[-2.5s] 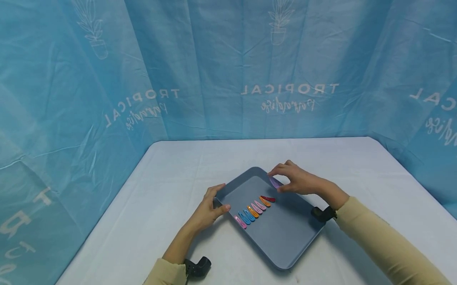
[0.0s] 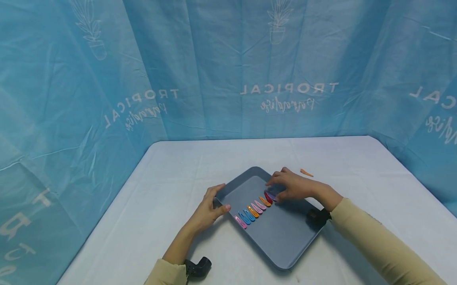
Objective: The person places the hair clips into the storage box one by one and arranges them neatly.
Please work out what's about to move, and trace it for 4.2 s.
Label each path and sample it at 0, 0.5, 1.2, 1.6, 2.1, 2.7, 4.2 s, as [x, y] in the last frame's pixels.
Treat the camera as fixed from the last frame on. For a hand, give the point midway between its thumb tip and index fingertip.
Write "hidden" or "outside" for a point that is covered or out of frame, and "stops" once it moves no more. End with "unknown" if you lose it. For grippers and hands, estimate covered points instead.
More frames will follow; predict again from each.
right hand: [265, 192] [274, 178] [291, 173] [296, 176] [301, 177] [301, 173] [300, 171]

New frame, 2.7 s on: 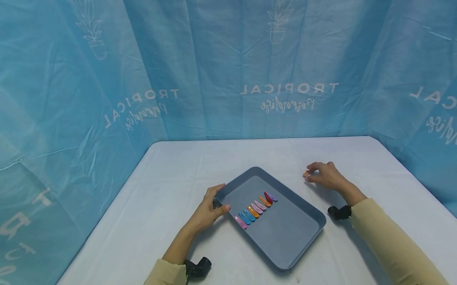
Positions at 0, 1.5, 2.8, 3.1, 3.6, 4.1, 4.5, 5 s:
light orange hair clip: [306, 173] [307, 172] [288, 164] [281, 167] [274, 177] [273, 185] [274, 187] [275, 191]
right hand: [301, 173] [300, 172] [281, 164] [274, 168] [267, 177] [267, 185] [267, 186] [267, 191]

